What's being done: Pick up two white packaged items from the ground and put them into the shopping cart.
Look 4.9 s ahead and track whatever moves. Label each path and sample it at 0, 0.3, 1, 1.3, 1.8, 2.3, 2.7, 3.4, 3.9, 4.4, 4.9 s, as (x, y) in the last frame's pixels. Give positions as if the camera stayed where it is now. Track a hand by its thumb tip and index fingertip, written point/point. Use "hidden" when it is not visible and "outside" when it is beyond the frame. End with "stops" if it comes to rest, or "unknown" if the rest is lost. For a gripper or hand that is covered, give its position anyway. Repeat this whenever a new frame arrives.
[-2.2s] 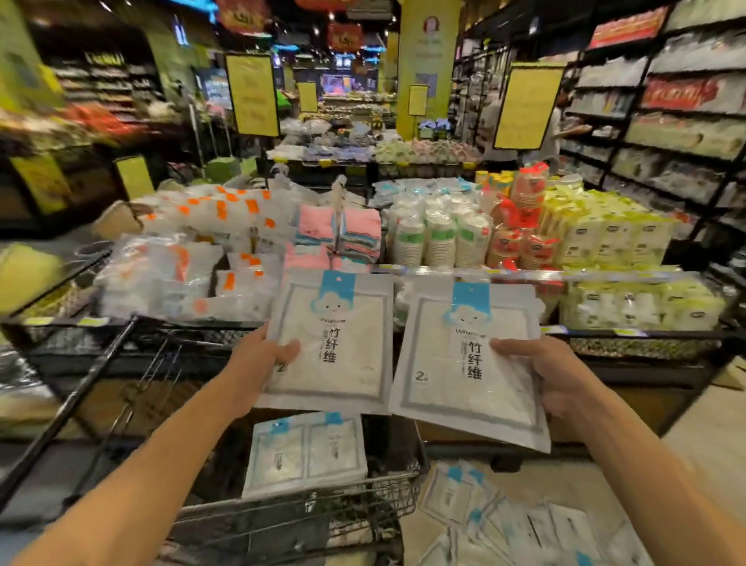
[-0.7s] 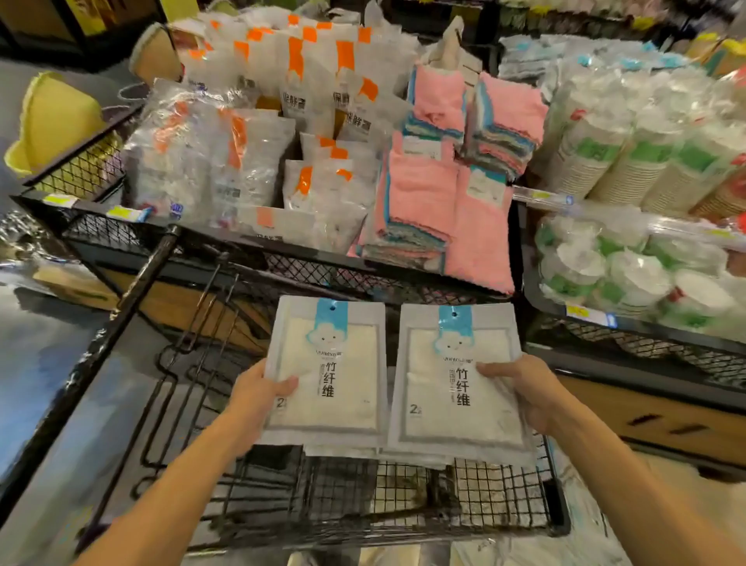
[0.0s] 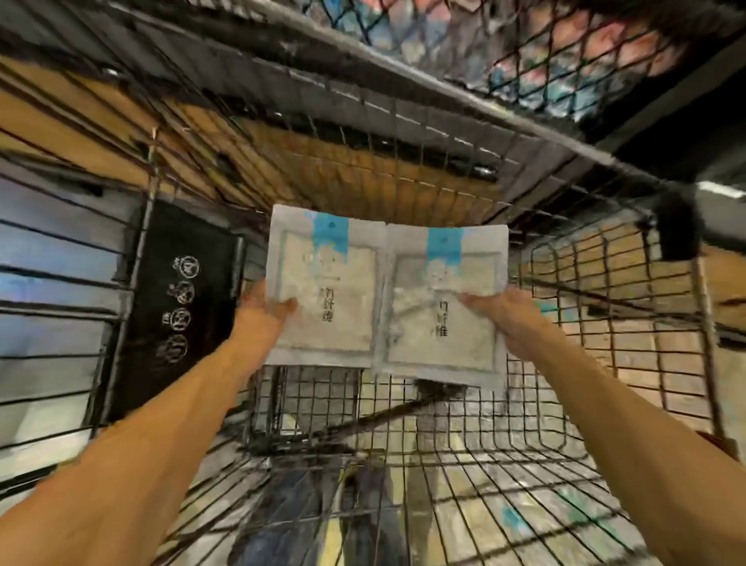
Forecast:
white bamboo-fiber cloth packet: (326, 292) (325, 300) (336, 310) stops
left hand: (294, 304)/(279, 292) (299, 310)/(272, 297) (349, 209)/(320, 152) outside unknown
right hand: (458, 306)/(457, 293) (443, 301)/(459, 297) (467, 247)/(501, 210) outside unknown

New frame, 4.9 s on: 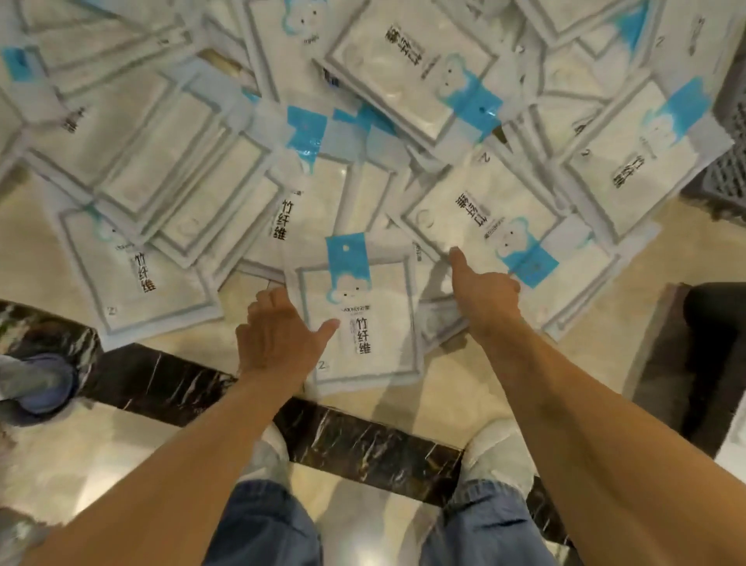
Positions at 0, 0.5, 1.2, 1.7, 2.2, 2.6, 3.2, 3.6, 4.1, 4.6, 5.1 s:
white bamboo-fiber cloth packet: (357, 317) (351, 313) (302, 228) hidden hidden hidden hidden hidden hidden hidden hidden
white bamboo-fiber cloth packet: (487, 222) (491, 232) (513, 240) hidden hidden hidden hidden hidden hidden hidden hidden
left hand: (339, 319)/(282, 295) (330, 312)/(322, 310) (273, 218)/(262, 191) unknown
right hand: (453, 242)/(490, 289) (458, 284)/(467, 280) (550, 262)/(551, 254) unknown

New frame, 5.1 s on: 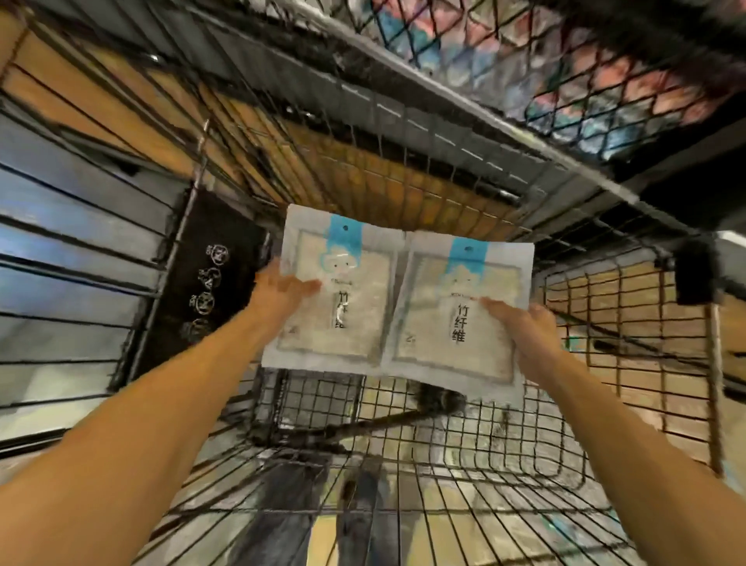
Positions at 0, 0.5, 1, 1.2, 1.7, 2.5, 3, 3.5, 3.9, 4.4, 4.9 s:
white bamboo-fiber cloth packet: (338, 295) (340, 299) (335, 312) stops
white bamboo-fiber cloth packet: (459, 316) (445, 316) (449, 331) stops
left hand: (333, 280)/(305, 265) (321, 286)/(286, 258) (349, 178)/(327, 134) outside unknown
right hand: (482, 304)/(488, 299) (454, 308)/(494, 300) (493, 214)/(523, 177) outside unknown

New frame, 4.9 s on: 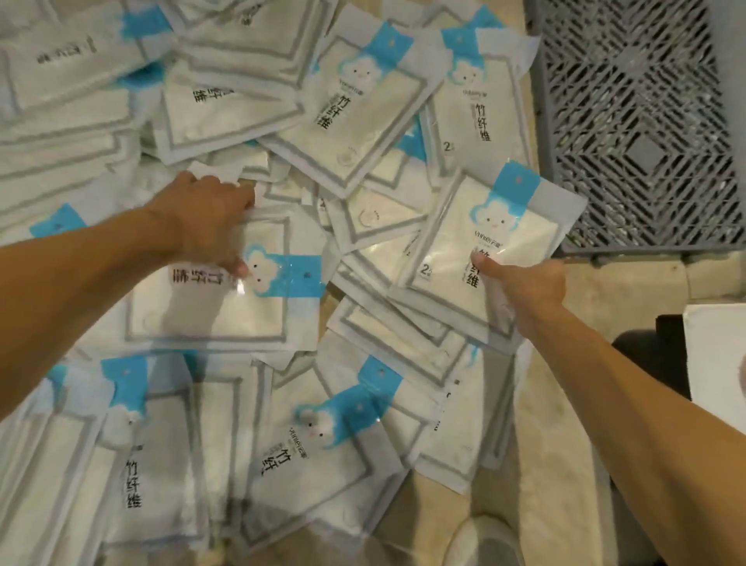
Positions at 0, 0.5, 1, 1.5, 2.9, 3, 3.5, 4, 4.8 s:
white bamboo-fiber cloth packet: (216, 282) (197, 289) hidden hidden hidden hidden hidden hidden hidden
white bamboo-fiber cloth packet: (484, 254) (476, 275) hidden hidden hidden hidden hidden hidden hidden
left hand: (251, 275)/(240, 217) (194, 254)/(192, 219) unknown
right hand: (473, 253)/(517, 262) (498, 284)/(502, 265) unknown

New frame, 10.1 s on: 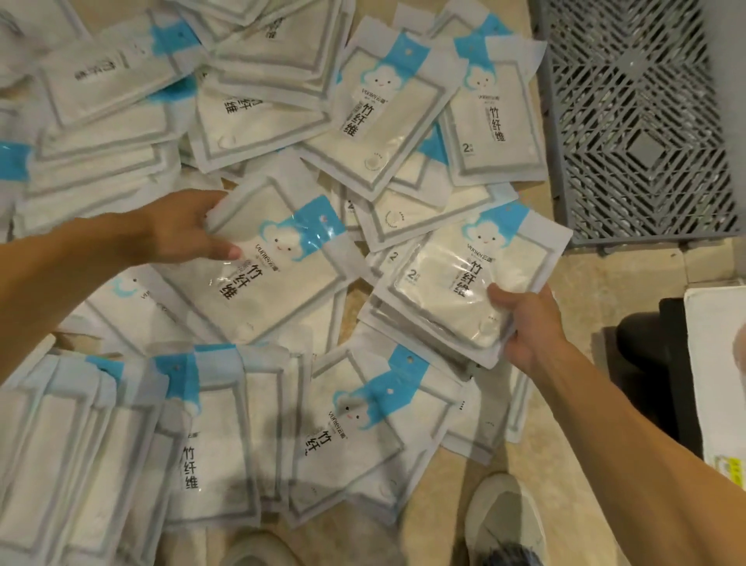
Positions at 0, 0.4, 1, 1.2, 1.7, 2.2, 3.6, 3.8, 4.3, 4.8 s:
white bamboo-fiber cloth packet: (259, 264) (224, 214) hidden hidden hidden hidden hidden hidden hidden hidden
white bamboo-fiber cloth packet: (469, 278) (492, 281) hidden hidden hidden hidden hidden hidden hidden hidden
left hand: (248, 260)/(245, 230) (185, 230)/(192, 203) unknown
right hand: (485, 294)/(500, 273) (526, 259)/(522, 243) unknown

